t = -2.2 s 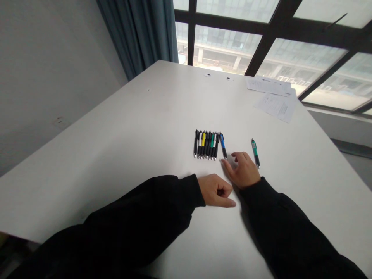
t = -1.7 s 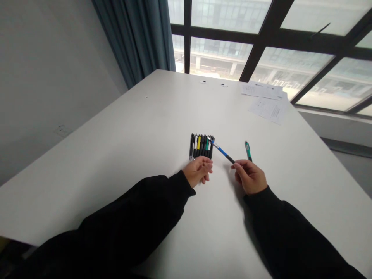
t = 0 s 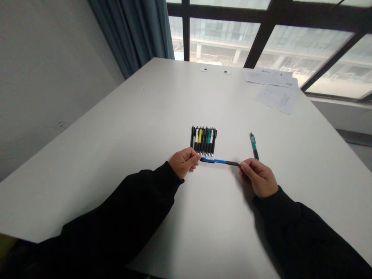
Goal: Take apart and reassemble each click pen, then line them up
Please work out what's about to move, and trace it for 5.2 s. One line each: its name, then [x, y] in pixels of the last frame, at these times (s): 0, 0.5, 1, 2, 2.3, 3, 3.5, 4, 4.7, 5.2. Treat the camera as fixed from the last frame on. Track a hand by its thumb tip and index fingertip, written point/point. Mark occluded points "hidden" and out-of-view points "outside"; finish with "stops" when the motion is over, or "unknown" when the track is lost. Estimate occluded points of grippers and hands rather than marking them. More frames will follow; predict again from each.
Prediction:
blue click pen with black grip: [220, 161] [220, 163] [219, 165] [220, 161] [220, 161] [209, 162] [190, 183] [194, 172] stops
left hand: [203, 156]/[197, 161] [201, 154]/[196, 164] [201, 153]/[193, 168] [202, 158]/[198, 161] [204, 159]/[199, 158] [208, 162]/[206, 159] [215, 184]/[207, 190] [215, 171]/[208, 186] [217, 173]/[215, 187] [218, 174]/[216, 188]
right hand: [241, 164]/[242, 171] [242, 162]/[242, 175] [241, 163]/[243, 181] [241, 163]/[240, 165] [240, 164]/[239, 164] [228, 173]/[229, 172] [219, 180]/[219, 193] [223, 174]/[221, 184] [222, 179]/[222, 177] [224, 181]/[222, 180]

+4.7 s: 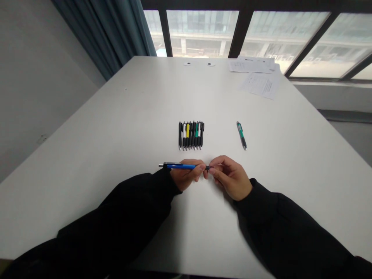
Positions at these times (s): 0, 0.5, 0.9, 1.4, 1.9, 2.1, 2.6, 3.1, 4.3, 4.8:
blue click pen with black grip: [185, 167] [184, 169] [183, 168] [180, 159] [182, 162] [182, 162] [180, 159] [172, 151] [176, 155] [180, 158]
thin ink refill: hidden hidden hidden hidden hidden hidden [205, 169] [199, 158] [203, 162] [209, 165]
left hand: [205, 165]/[206, 179] [205, 166]/[207, 180] [201, 164]/[208, 177] [198, 156]/[206, 167] [201, 161]/[208, 171] [201, 162]/[206, 174] [199, 160]/[201, 173] [188, 150]/[192, 159] [195, 153]/[198, 165] [196, 155]/[203, 167]
right hand: [211, 170]/[211, 169] [213, 172]/[211, 172] [213, 174]/[214, 171] [215, 177]/[210, 175] [214, 174]/[212, 172] [215, 174]/[215, 175] [215, 176]/[216, 178] [218, 178]/[217, 178] [216, 171]/[216, 165] [218, 170]/[216, 168]

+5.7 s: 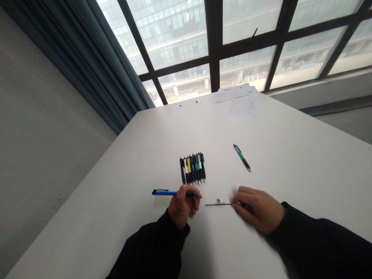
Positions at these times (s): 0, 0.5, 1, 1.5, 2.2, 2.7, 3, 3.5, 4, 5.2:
blue click pen with black grip: [174, 193] [203, 217] [224, 206] [223, 208] [223, 205] [222, 204] [222, 204] [222, 204] [222, 205] [220, 226]
left hand: [182, 184]/[198, 197] [206, 211]/[226, 192] [207, 210]/[206, 206] [209, 212]/[210, 210] [204, 211]/[207, 207] [204, 212]/[207, 207] [203, 210]/[207, 207] [205, 211]/[207, 207] [205, 212]/[207, 207] [211, 206]/[215, 207]
right hand: [236, 204]/[234, 207] [229, 224]/[220, 215] [243, 210]/[241, 208] [241, 207]/[237, 207] [243, 205]/[238, 203] [244, 204]/[239, 203] [244, 204]/[239, 204] [244, 203]/[239, 200] [243, 206]/[239, 201] [242, 208]/[238, 209]

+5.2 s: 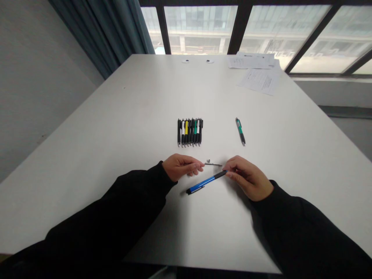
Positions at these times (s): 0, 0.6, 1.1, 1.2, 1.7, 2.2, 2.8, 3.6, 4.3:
blue click pen with black grip: [206, 182] [206, 192] [206, 193] [206, 193] [205, 196] [205, 196] [206, 195] [207, 194] [209, 192]
thin ink refill: [212, 164] [209, 164] [217, 163] [220, 165] [234, 165] [233, 165] [222, 172] hidden hidden
left hand: [202, 167]/[203, 168] [209, 188]/[213, 188] [207, 195]/[211, 191] [207, 195]/[212, 191] [207, 196]/[212, 195] [207, 196]/[212, 196] [211, 194]/[214, 194] [212, 193]/[216, 189] [215, 193]/[219, 187]
right hand: [229, 172]/[225, 173] [221, 171]/[218, 165] [229, 170]/[230, 169] [233, 168]/[232, 168] [245, 155]/[246, 161] [244, 156]/[247, 162] [222, 169]/[225, 174] stops

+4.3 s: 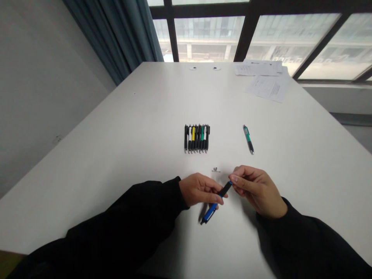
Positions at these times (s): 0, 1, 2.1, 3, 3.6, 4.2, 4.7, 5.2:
silver cone pen tip: [215, 168] [215, 168] [215, 168] [215, 168] [232, 170] [228, 179] stops
small metal pen spring: [216, 171] [215, 175] [234, 181] [222, 171] [225, 177] hidden hidden hidden
thin ink refill: hidden [225, 173] [232, 183] hidden hidden hidden hidden hidden
left hand: [223, 204]/[227, 197] [218, 197]/[225, 197] [218, 203]/[225, 204] [218, 198]/[223, 197] [216, 201]/[221, 200] [218, 200]/[223, 201] [216, 202]/[220, 203] [217, 201]/[220, 203]
right hand: [231, 179]/[235, 183] [221, 177]/[217, 178] [238, 174]/[238, 175] [222, 177]/[215, 169] [230, 171]/[232, 171] [231, 179]/[228, 177] [224, 185]/[225, 183] [222, 182]/[232, 197]

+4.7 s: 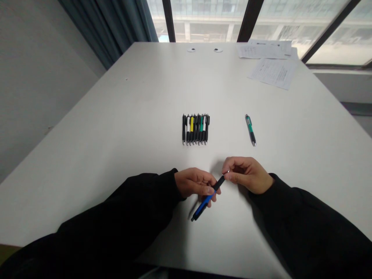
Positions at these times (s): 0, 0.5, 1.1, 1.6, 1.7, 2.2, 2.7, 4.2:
silver cone pen tip: [228, 172] [230, 170] [231, 173] [232, 172] [231, 175] [230, 178] [229, 181] hidden
right hand: [224, 177]/[225, 175] [222, 173]/[231, 189] [229, 176]/[209, 172] [235, 176]/[223, 166] [232, 175]/[228, 173] [223, 180]/[234, 185] [227, 175]/[236, 186] [222, 180]/[243, 188]

